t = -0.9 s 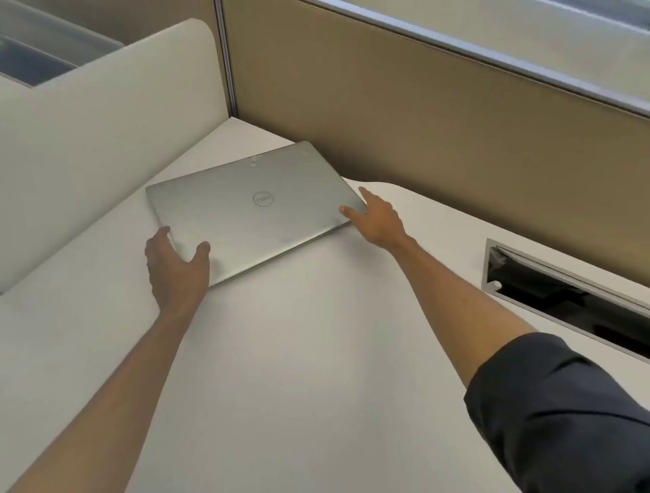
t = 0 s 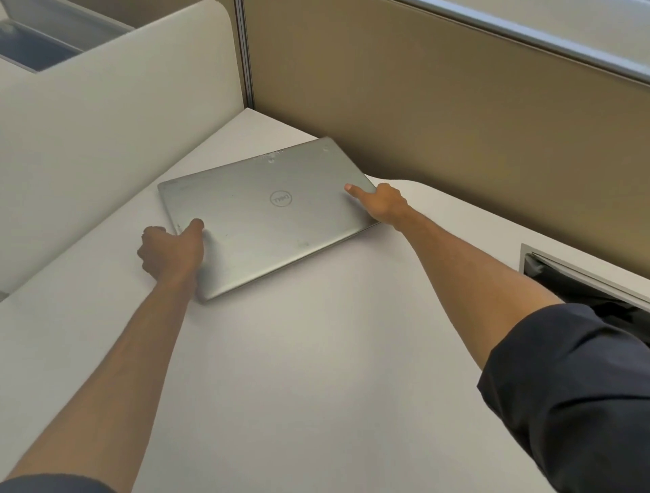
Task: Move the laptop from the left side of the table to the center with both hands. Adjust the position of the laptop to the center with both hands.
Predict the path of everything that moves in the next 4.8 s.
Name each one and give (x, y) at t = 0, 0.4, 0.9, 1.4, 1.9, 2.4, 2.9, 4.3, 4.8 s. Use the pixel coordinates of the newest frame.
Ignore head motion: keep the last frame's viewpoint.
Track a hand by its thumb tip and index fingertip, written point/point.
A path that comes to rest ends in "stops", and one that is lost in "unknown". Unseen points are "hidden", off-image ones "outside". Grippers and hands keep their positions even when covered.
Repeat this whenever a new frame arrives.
silver Dell laptop: (280, 200) (287, 212) (300, 242) (332, 292) (366, 351) (407, 408) (443, 459) (461, 490) outside
left hand: (197, 221)/(181, 233) (203, 230)/(190, 255) (208, 271)/(191, 284) (229, 336)/(211, 339) (255, 404)/(231, 406) (293, 472)/(261, 466) outside outside outside
right hand: (346, 185)/(371, 198) (355, 194)/(379, 209) (373, 221)/(393, 235) (415, 270)/(433, 281) (456, 325)/(472, 331) (505, 380)/(520, 383) (547, 433)/(557, 437) (574, 479)/outside (572, 467)/outside

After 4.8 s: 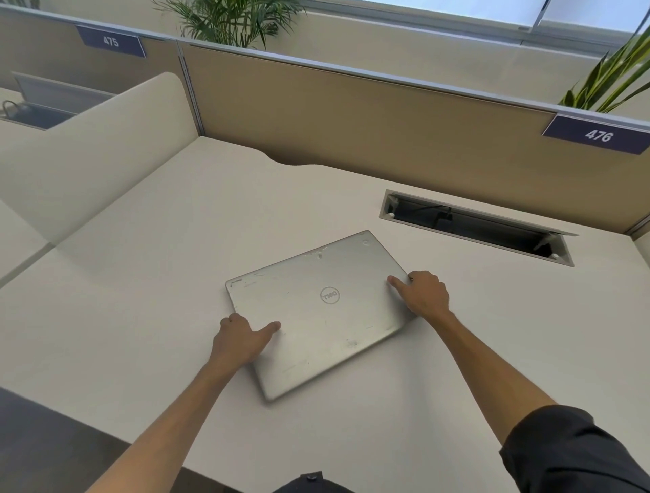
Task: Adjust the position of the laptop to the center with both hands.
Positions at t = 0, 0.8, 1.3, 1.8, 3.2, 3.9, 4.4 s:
silver Dell laptop: (329, 296) (328, 295) (335, 288) (348, 283) stops
left hand: (276, 320)/(241, 325) (266, 286)/(245, 318) (269, 276)/(259, 284) (281, 255)/(278, 259) (296, 268)/(281, 261) (282, 326)/(268, 276) (283, 322)/(269, 276)
right hand: (391, 277)/(410, 294) (394, 281)/(407, 292) (411, 295)/(425, 303) (424, 311)/(439, 323) (413, 320)/(440, 328) (385, 356)/(437, 325) (383, 354)/(435, 323)

